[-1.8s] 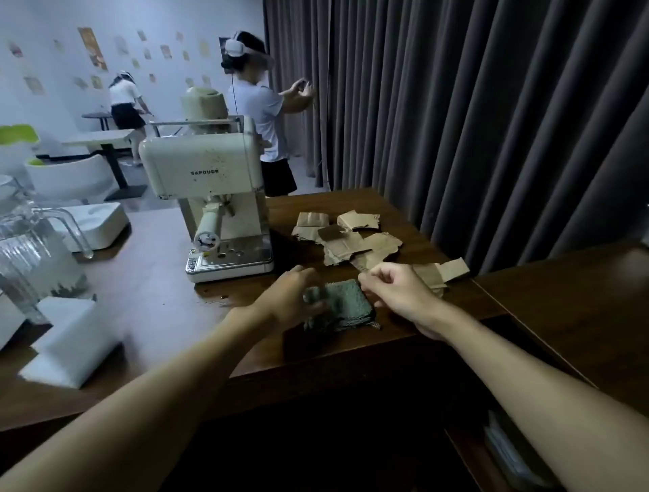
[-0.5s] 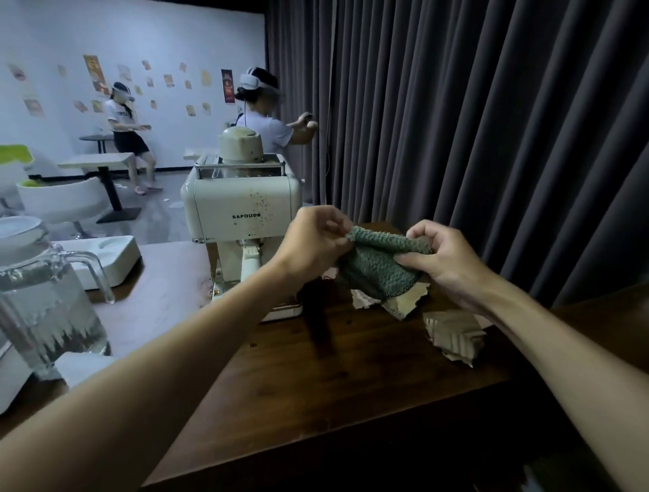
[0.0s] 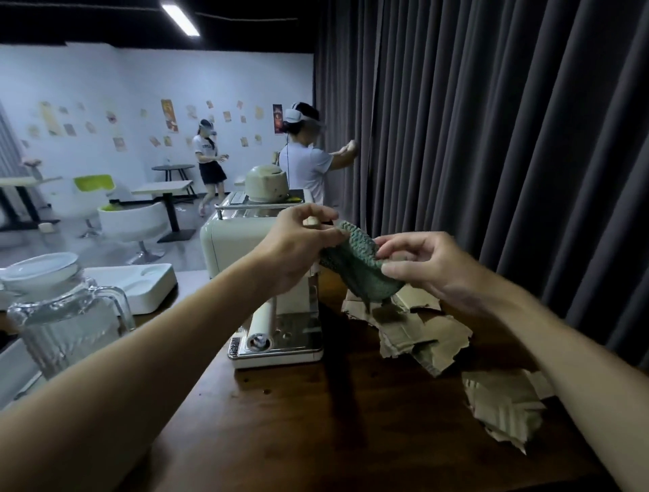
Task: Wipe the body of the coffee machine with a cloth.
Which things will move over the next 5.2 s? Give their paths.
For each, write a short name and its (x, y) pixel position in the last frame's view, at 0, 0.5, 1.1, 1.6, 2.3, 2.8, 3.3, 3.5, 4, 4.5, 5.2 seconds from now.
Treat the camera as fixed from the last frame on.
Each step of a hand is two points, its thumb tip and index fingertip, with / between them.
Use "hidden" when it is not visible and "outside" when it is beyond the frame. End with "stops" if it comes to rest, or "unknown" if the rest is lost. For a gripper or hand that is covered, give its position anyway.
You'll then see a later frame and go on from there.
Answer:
green knitted cloth: (360, 261) (339, 241) (301, 228) (303, 240) (289, 232) (233, 232) (282, 233) (305, 232) (291, 236) (227, 242) (306, 259)
left hand: (344, 236)/(337, 222) (316, 237)/(321, 210) (275, 217)/(281, 217) (225, 224)/(232, 195) (213, 259)/(224, 192) (219, 262)/(225, 196) (216, 269)/(220, 193) stops
right hand: (381, 270)/(377, 259) (349, 242)/(347, 222) (286, 245)/(304, 207) (306, 254)/(303, 225) (295, 244)/(286, 215) (237, 244)/(229, 218) (283, 243)/(276, 218) (306, 244)/(298, 217) (295, 248)/(292, 221) (235, 251)/(228, 226) (316, 266)/(307, 245)

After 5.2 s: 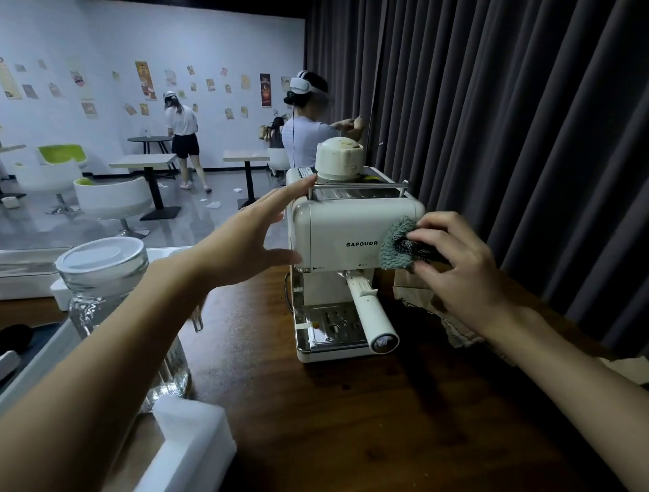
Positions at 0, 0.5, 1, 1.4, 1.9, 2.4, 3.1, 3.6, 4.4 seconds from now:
green knitted cloth: (406, 246) (332, 263) (367, 267) (403, 261) (320, 263) (318, 266) (389, 240) (318, 232) (355, 222)
left hand: (300, 260)/(314, 174) (300, 258)/(315, 174) (298, 258)/(314, 175) (299, 258)/(316, 174) (293, 253)/(313, 174) (289, 239)/(311, 174) (300, 261)/(314, 174) stops
right hand: (416, 254)/(411, 230) (347, 271)/(338, 251) (386, 274)/(376, 254) (417, 264)/(409, 246) (331, 268)/(323, 249) (331, 270)/(318, 257) (397, 244)/(391, 221) (326, 239)/(319, 214) (364, 230)/(357, 201)

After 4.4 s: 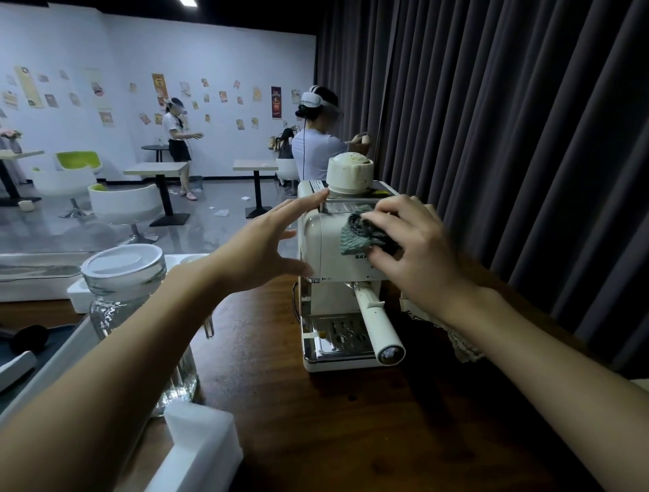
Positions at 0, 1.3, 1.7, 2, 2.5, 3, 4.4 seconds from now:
green knitted cloth: (365, 235) (437, 226) (428, 231) (403, 241) (426, 205) (416, 207) (423, 214)
left hand: (312, 270)/(328, 188) (363, 217)/(360, 183) (380, 204)/(357, 198) (357, 193)/(331, 205) (375, 195)/(332, 196) (339, 197)/(313, 196) (335, 197)/(314, 203)
right hand: (373, 243)/(367, 215) (430, 237)/(431, 202) (422, 240)/(422, 207) (400, 249)/(398, 214) (423, 214)/(424, 194) (411, 213)/(414, 198) (413, 218)/(422, 201)

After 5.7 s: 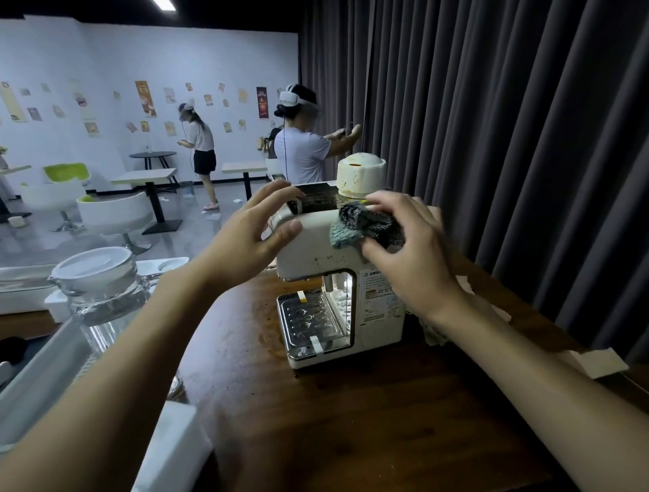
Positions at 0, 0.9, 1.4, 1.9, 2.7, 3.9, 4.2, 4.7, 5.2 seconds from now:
green knitted cloth: (362, 227) (307, 235) (311, 251) (314, 269) (330, 271) (369, 226) (402, 218) (405, 228) (420, 236)
left hand: (301, 222)/(302, 195) (279, 215)/(295, 188) (286, 221)/(297, 191) (284, 220)/(297, 192) (300, 225)/(299, 196) (328, 216)/(337, 204) stops
right hand: (361, 236)/(365, 201) (320, 245)/(313, 227) (326, 255)/(316, 236) (331, 276)/(322, 260) (345, 275)/(335, 258) (377, 230)/(372, 208) (409, 220)/(405, 199) (396, 237)/(408, 209) (419, 237)/(424, 216)

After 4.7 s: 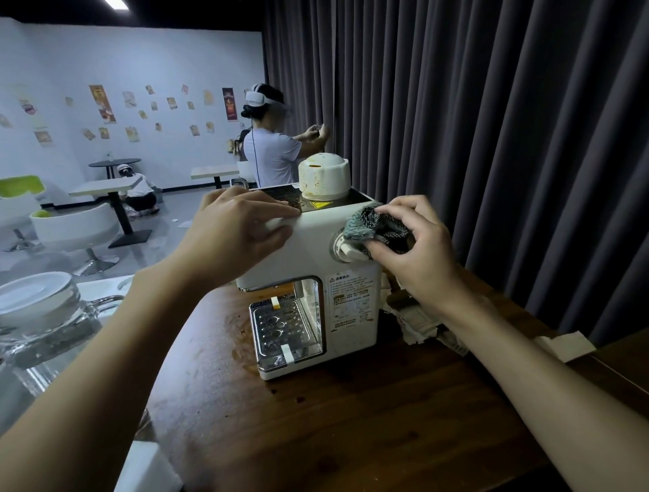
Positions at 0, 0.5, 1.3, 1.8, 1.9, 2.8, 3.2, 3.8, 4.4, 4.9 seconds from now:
green knitted cloth: (373, 229) (389, 236) (338, 283) (361, 284) (361, 282) (373, 292) (340, 314) (344, 321) (360, 325) (356, 327)
left hand: (289, 224)/(299, 207) (289, 223)/(299, 207) (290, 226)/(298, 211) (298, 227)/(295, 212) (298, 227)/(295, 212) (301, 242)/(291, 215) (300, 264)/(303, 214) (292, 263)/(276, 216) stops
right hand: (365, 239)/(375, 209) (388, 237)/(392, 215) (337, 285)/(349, 273) (363, 282)/(374, 264) (359, 281)/(370, 261) (372, 291)/(379, 275) (339, 318)/(344, 299) (343, 324)/(349, 305) (354, 324)/(366, 303) (348, 318)/(361, 311)

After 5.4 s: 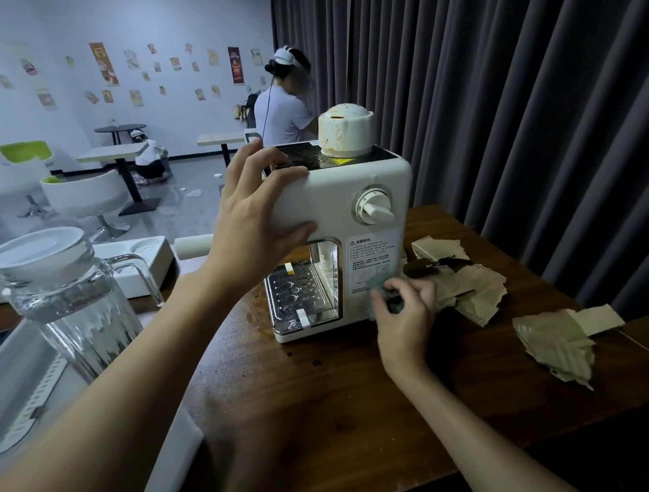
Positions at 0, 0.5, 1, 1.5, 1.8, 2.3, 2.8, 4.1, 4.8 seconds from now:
green knitted cloth: (385, 297) (363, 306) (361, 301) (356, 320) (371, 316) (292, 337) (332, 329) (362, 286) (385, 252)
right hand: (374, 292)/(384, 284) (356, 300)/(366, 293) (353, 293)/(364, 286) (350, 316)/(363, 309) (369, 311)/(383, 302) (288, 330)/(298, 325) (334, 323)/(342, 310) (357, 285)/(371, 266) (381, 247)/(398, 230)

